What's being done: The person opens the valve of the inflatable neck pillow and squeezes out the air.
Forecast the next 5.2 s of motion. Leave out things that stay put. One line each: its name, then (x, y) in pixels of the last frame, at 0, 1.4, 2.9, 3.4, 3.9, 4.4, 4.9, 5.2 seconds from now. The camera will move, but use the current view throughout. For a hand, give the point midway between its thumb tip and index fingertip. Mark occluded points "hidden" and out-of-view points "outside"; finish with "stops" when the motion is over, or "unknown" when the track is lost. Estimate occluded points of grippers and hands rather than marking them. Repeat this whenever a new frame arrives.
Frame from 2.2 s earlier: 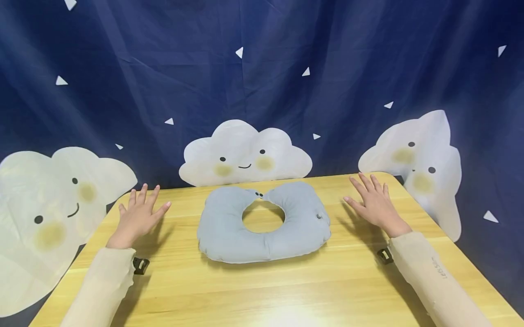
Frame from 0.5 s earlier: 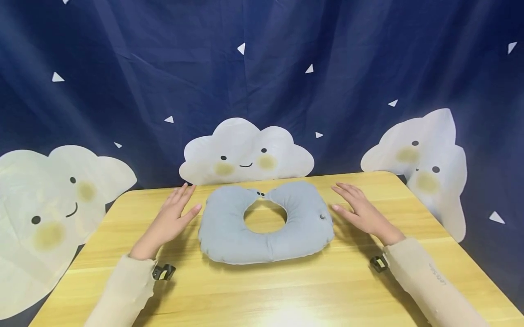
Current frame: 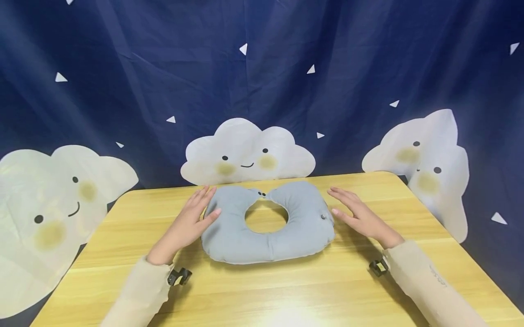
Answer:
left hand: (215, 199) (279, 211) (316, 219) stops
right hand: (330, 202) (323, 216) (322, 217) (322, 218) (321, 219) stops

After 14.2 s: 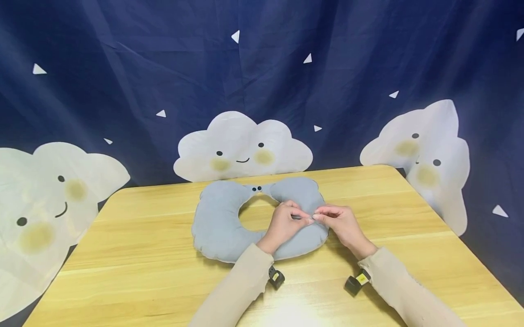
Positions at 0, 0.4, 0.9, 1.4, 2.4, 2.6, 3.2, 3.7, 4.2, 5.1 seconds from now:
right hand: (313, 216) (312, 220) (312, 222) (313, 222) (309, 222) (309, 221) (308, 221) (307, 221) (308, 223) (308, 226)

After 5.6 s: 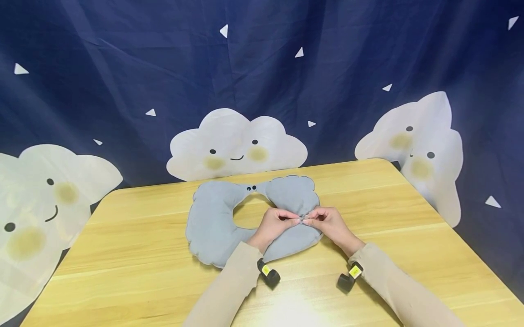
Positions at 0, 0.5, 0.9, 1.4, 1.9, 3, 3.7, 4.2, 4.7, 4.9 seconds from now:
left hand: (299, 221) (299, 221) (300, 222) (299, 222) (299, 223) (299, 222) (297, 220) (261, 204) (209, 190) (202, 191)

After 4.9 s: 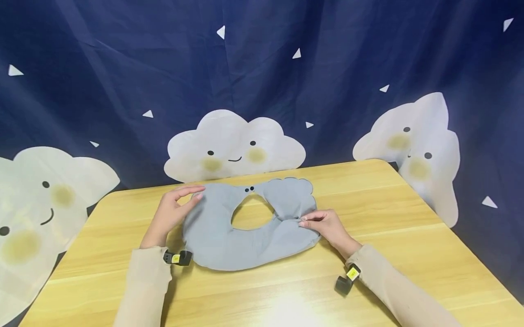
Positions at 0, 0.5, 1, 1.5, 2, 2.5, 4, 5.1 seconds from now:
left hand: (200, 193) (193, 186) (215, 190) (222, 195) (226, 202) (227, 207) (228, 212) (228, 215)

